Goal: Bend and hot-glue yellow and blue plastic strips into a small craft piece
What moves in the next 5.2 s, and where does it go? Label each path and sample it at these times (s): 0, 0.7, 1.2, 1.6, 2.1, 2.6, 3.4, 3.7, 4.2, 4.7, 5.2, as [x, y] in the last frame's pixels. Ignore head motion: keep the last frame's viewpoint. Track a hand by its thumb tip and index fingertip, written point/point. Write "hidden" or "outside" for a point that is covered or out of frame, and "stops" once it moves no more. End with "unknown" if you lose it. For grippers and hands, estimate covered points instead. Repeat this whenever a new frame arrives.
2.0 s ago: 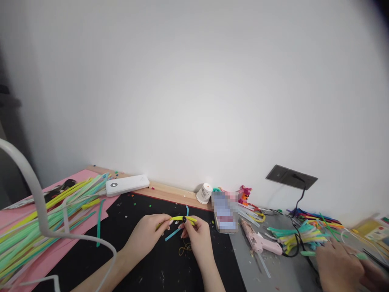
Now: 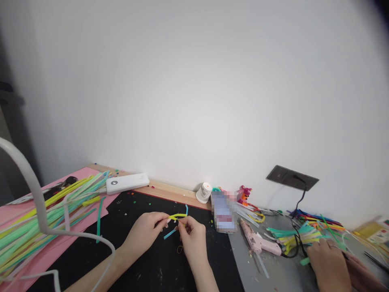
pink hot glue gun: [257, 242] [257, 242] [257, 242] [257, 242] [256, 241] [257, 223] [197, 229] stops
left hand: [168, 218]/[172, 224] [167, 217]/[171, 222] [170, 219]/[171, 224] [168, 215]/[171, 220] [172, 220]/[170, 216] [171, 220]/[168, 224] [174, 225]/[176, 229] [175, 226]/[176, 229] [174, 226]/[176, 230] [174, 225]/[177, 230] [174, 225]/[173, 235]
right hand: [180, 222]/[175, 227] [181, 223]/[173, 228] [183, 226]/[175, 226] [252, 230]/[243, 219] [267, 249]/[254, 233] [254, 231]/[249, 227] [196, 241]/[197, 245] [196, 241]/[198, 247] [198, 241]/[201, 250] [199, 239]/[198, 245] [198, 241]/[201, 249]

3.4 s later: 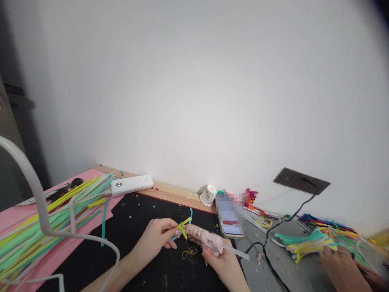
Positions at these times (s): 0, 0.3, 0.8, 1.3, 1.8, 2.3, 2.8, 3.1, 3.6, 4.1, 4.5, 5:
pink hot glue gun: [207, 239] [206, 238] [206, 237] [207, 238] [207, 237] [207, 237] [208, 236] [209, 235] [210, 235] [212, 234] [212, 234] [237, 231]
right hand: [202, 247]/[203, 251] [202, 248]/[204, 254] [204, 247]/[208, 257] [205, 245]/[204, 251] [204, 247]/[207, 256] [206, 246]/[206, 253] [205, 245]/[204, 251] [207, 243]/[205, 250] [208, 242]/[207, 247] [209, 243]/[206, 245] [211, 243]/[208, 245] [235, 241]/[234, 232]

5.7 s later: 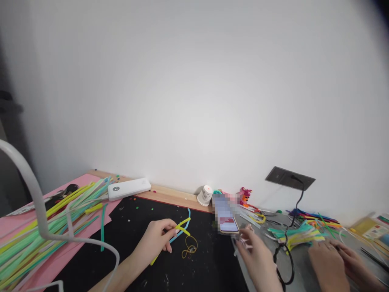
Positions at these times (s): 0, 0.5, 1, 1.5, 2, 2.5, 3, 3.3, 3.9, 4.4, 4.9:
pink hot glue gun: [247, 236] [338, 250] stops
left hand: [177, 229]/[178, 233] [180, 229]/[181, 233] [180, 232]/[181, 238] [181, 233]/[182, 239] [182, 233]/[182, 241] [181, 234]/[181, 241] [180, 232]/[180, 240] [179, 231]/[180, 237] [179, 230]/[180, 236] [179, 230]/[179, 241] [180, 230]/[185, 229]
right hand: [237, 241]/[235, 232] [188, 233]/[196, 227] [190, 238]/[188, 226] [192, 236]/[188, 231] [192, 236]/[189, 230] [192, 237]/[188, 231] [192, 236]/[188, 234] stops

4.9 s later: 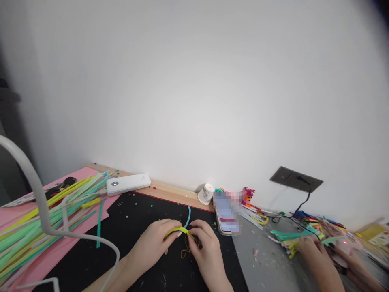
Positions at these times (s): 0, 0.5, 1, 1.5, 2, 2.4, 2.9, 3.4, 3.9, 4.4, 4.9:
left hand: [179, 230]/[184, 229] [179, 230]/[182, 237] [179, 229]/[178, 241] [178, 229]/[178, 240] [179, 228]/[176, 240] [179, 229]/[175, 241] [178, 230]/[175, 240] [178, 229]/[175, 242] [178, 231]/[180, 240] stops
right hand: [193, 236]/[187, 237] [192, 237]/[186, 237] [192, 237]/[186, 236] [190, 237]/[184, 236] [194, 235]/[188, 227] [194, 234]/[186, 231] [193, 237]/[186, 234] [195, 236]/[188, 237] [193, 236]/[186, 238] [192, 237]/[184, 236] [191, 240]/[183, 234]

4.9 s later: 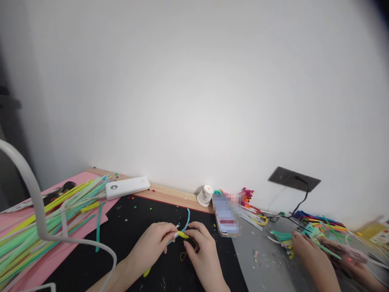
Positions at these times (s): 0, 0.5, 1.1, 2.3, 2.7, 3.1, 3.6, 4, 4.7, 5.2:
yellow pipe cleaner strip: [178, 234] [175, 234] [179, 234] [163, 240] [178, 236] [173, 234] [167, 235] [163, 239] [170, 229] [170, 230]
left hand: [176, 231]/[177, 242] [178, 234]/[183, 240] [177, 228]/[180, 228] [169, 215]/[165, 231] [176, 229]/[181, 226] [174, 235]/[183, 228] [173, 225]/[178, 219] [167, 215]/[171, 212] [155, 206]/[157, 201] [177, 233]/[183, 226]
right hand: [191, 242]/[182, 236] [190, 239]/[182, 241] [190, 240]/[183, 243] [189, 242]/[182, 244] [188, 241]/[182, 243] [189, 241]/[182, 242] [189, 240]/[181, 242] [189, 240]/[182, 242] [194, 235]/[189, 237] [190, 239]/[186, 242]

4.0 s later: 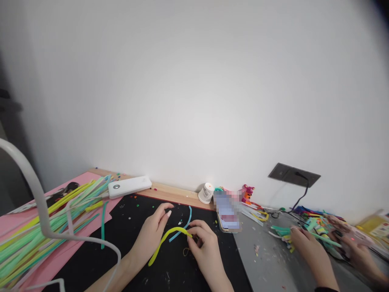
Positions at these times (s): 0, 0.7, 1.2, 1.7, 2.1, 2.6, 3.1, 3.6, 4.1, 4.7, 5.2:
yellow pipe cleaner strip: [166, 235] [172, 226] [173, 227] [177, 228] [171, 232] [166, 238] [165, 238] [169, 248] [167, 254] [169, 252] [164, 257]
left hand: [169, 212]/[173, 209] [158, 204]/[159, 199] [180, 230]/[186, 222] [179, 228]/[184, 232] [180, 226]/[181, 229] [180, 222]/[180, 225] [180, 222]/[180, 226] [185, 234]/[184, 239] [186, 241]/[183, 246] [187, 235]/[184, 243] [184, 236]/[181, 242]
right hand: [192, 236]/[185, 238] [196, 231]/[191, 233] [192, 235]/[188, 237] [190, 240]/[185, 236] [192, 239]/[187, 225] [196, 231]/[197, 220] [208, 220]/[207, 236] [192, 235]/[190, 222] [194, 231]/[191, 235] [193, 231]/[191, 237] [191, 234]/[188, 242]

